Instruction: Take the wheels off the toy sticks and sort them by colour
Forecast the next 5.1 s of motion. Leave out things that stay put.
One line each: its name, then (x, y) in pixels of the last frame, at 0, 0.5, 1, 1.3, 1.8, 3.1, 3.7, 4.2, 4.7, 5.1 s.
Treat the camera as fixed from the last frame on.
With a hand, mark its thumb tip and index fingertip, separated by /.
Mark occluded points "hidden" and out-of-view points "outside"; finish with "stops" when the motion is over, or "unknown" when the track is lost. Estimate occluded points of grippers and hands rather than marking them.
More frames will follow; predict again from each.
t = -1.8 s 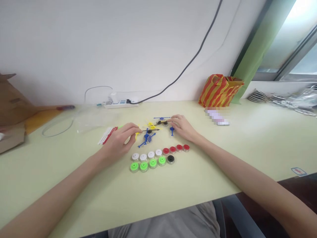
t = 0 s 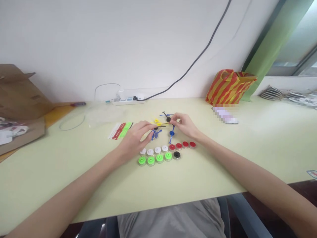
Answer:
black toy wheel: (168, 119) (183, 106) (157, 129) (159, 132) (154, 133) (114, 107) (115, 107) (116, 107) (156, 133) (163, 141)
black toy stick: (167, 117) (185, 104) (159, 129) (161, 132) (166, 134) hidden (138, 131) (132, 131) (133, 128) (133, 128)
left hand: (152, 132)/(159, 128) (152, 132)/(157, 126) (160, 135)/(159, 131) (162, 138)/(160, 136) (160, 137)/(158, 134) (119, 108)/(115, 108) (120, 108)/(116, 108) (120, 108)/(117, 108) (162, 141)/(157, 133) (168, 150)/(164, 136)
right hand: (170, 120)/(171, 123) (180, 109)/(183, 112) (159, 132)/(162, 132) (159, 134)/(159, 130) (165, 137)/(166, 137) (138, 124)/(133, 123) (140, 127)/(136, 127) (135, 124)/(133, 125) (153, 135)/(157, 133) (170, 140)/(169, 142)

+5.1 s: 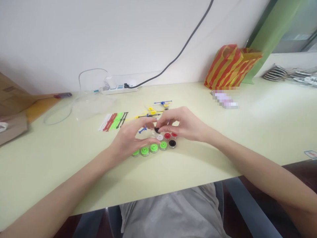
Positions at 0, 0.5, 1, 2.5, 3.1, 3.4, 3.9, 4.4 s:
black toy wheel: (157, 130) (183, 144) (181, 142) stops
left hand: (161, 140)/(157, 125) (138, 119)/(139, 114) (137, 118)/(139, 115) (139, 117)/(141, 116) stops
right hand: (163, 130)/(161, 131) (188, 142)/(187, 147) (186, 140)/(187, 144) (185, 142)/(187, 142) (184, 140)/(180, 142) (178, 110)/(172, 112) (176, 111)/(175, 114) (176, 111)/(175, 113)

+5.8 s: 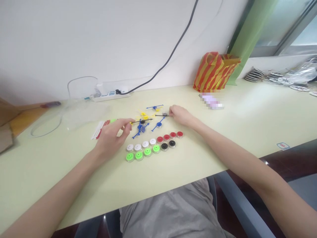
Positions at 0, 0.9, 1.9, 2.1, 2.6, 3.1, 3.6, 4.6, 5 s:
black toy wheel: (164, 114) (165, 114) (135, 130) (136, 128) (133, 129) (135, 131) (134, 138) (128, 138) (108, 114)
black toy stick: (162, 116) (163, 114) (139, 129) (138, 127) (137, 129) (138, 131) (139, 133) (141, 141) (142, 123)
left hand: (128, 125)/(134, 123) (126, 124)/(133, 121) (143, 130)/(147, 126) (142, 129)/(143, 130) (137, 132)/(134, 137) (140, 133)/(139, 131) (144, 137)/(144, 135) (141, 136)/(139, 133) (119, 115)/(115, 111)
right hand: (173, 114)/(171, 116) (169, 115)/(168, 111) (144, 124)/(148, 121) (144, 127)/(144, 125) (144, 130)/(145, 130) (143, 132)/(146, 132) (140, 137)/(148, 133) (152, 134)/(158, 130) (150, 118)/(156, 119)

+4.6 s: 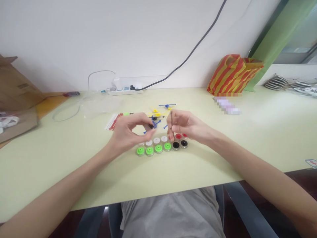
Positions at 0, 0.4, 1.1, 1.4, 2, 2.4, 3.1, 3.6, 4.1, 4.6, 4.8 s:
black toy wheel: (151, 126) (129, 104) (115, 98) (114, 97) (115, 99) (116, 99) (136, 110) (153, 124) (199, 141) (193, 142) (192, 141)
black toy stick: (172, 126) (171, 112) (145, 116) (139, 117) (135, 122) (130, 124) hidden hidden hidden hidden hidden
left hand: (156, 130)/(154, 127) (134, 107)/(131, 103) (120, 101)/(118, 98) (119, 101)/(117, 97) (120, 103)/(118, 98) (121, 103)/(119, 98) (139, 114)/(137, 110) (159, 131)/(157, 123) (145, 119)/(151, 112) (139, 115)/(146, 108) (139, 116)/(146, 108)
right hand: (170, 128)/(174, 126) (167, 112)/(171, 115) (137, 111)/(134, 108) (137, 113)/(137, 111) (138, 118)/(136, 119) (135, 119)/(131, 121) (131, 109)/(138, 107) (155, 125)/(157, 126) (201, 141)/(200, 142) (197, 144)/(194, 143) (196, 142)/(192, 143)

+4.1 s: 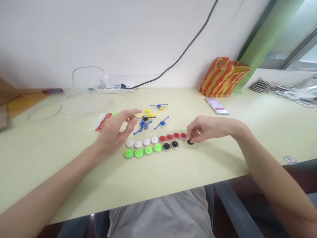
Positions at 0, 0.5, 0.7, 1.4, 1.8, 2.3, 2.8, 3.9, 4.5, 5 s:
black toy wheel: (190, 142) (184, 143) stops
black toy stick: (147, 118) (147, 118) (147, 118) (147, 118) (147, 118) (147, 118) (147, 118) (143, 110) (145, 119) (146, 123)
left hand: (135, 120)/(141, 113) (128, 116)/(135, 108) (128, 117)/(136, 109) (128, 117)/(136, 110) (129, 117)/(136, 110) (129, 118)/(136, 111) (127, 119)/(135, 110) (142, 121)/(144, 112) (146, 124)/(147, 121) (148, 126)/(146, 124)
right hand: (192, 142)/(191, 143) (188, 145)/(186, 145) (187, 144)/(184, 144) (186, 143)/(184, 143) (188, 136)/(185, 134) (191, 133)/(187, 134) (174, 115)/(170, 115) (143, 116)/(147, 119) (143, 125)/(147, 117) (144, 126)/(148, 125)

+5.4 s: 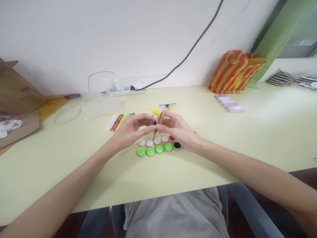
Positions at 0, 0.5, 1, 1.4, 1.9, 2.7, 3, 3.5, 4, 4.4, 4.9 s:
black toy wheel: (154, 124) (155, 122) (156, 124) (137, 108) (104, 96) (109, 98) (110, 99) (112, 99) (120, 101) (143, 116) (174, 113)
black toy stick: (158, 126) (157, 124) (160, 126) (162, 119) (140, 106) (142, 117) (141, 114) (134, 124) (129, 123) hidden hidden
left hand: (157, 128)/(157, 125) (157, 125)/(157, 123) (159, 131)/(158, 126) (141, 110)/(140, 109) (114, 96)/(112, 98) (118, 99)/(113, 99) (118, 99)/(114, 100) (119, 100)/(115, 100) (125, 104)/(120, 102) (150, 121)/(145, 117) (149, 122)/(151, 110)
right hand: (152, 126)/(162, 125) (151, 124)/(161, 123) (151, 125)/(160, 125) (159, 115)/(166, 119) (138, 107)/(141, 107) (143, 115)/(141, 116) (143, 113)/(141, 113) (135, 119)/(135, 119) (122, 102)/(124, 108) (138, 113)/(146, 114) (173, 116)/(178, 116)

